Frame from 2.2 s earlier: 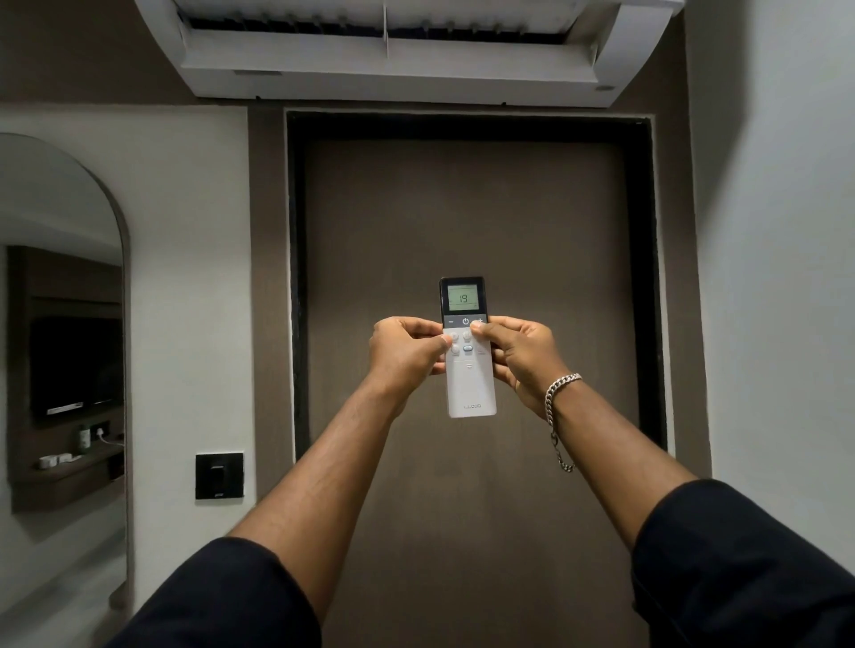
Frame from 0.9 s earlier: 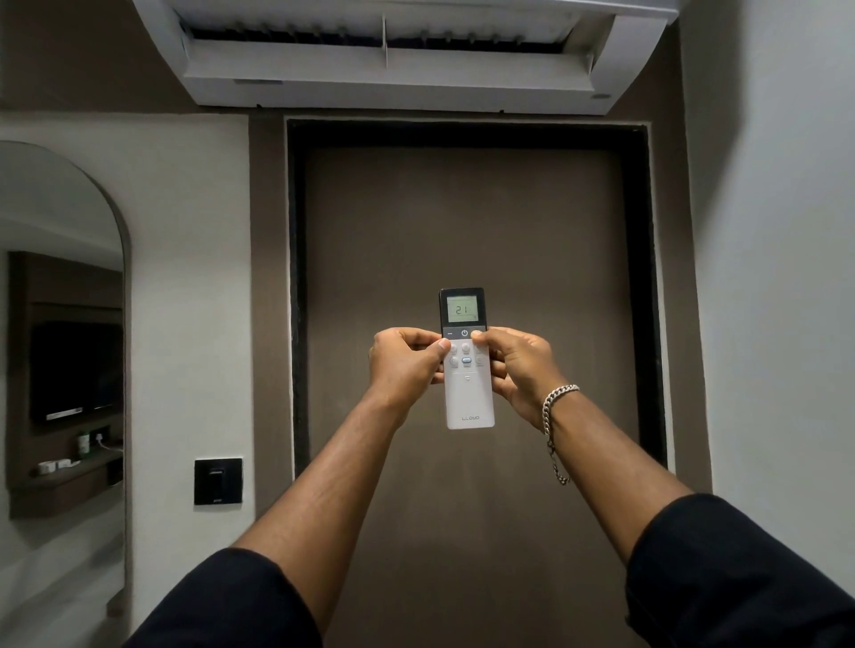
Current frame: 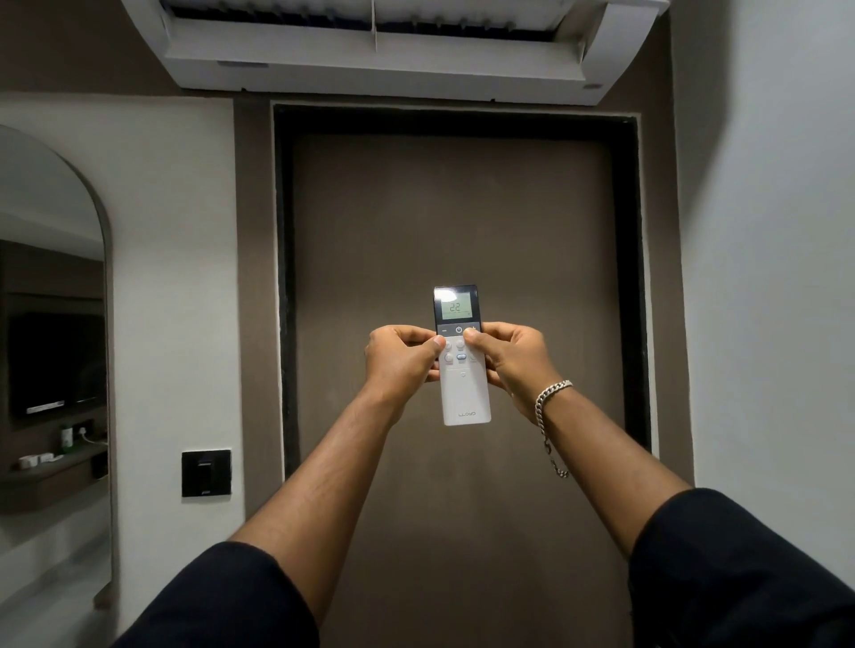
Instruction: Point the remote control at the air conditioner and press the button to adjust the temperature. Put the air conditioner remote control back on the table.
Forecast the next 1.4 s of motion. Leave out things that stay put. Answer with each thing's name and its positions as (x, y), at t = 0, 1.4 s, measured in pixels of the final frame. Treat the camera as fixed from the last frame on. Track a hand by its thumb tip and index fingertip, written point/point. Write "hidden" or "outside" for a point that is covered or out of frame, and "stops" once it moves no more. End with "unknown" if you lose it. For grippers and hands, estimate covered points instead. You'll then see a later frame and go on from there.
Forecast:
white and black air conditioner remote: (462, 354) outside
left hand: (441, 340)/(439, 344) outside
right hand: (465, 334)/(466, 332) outside

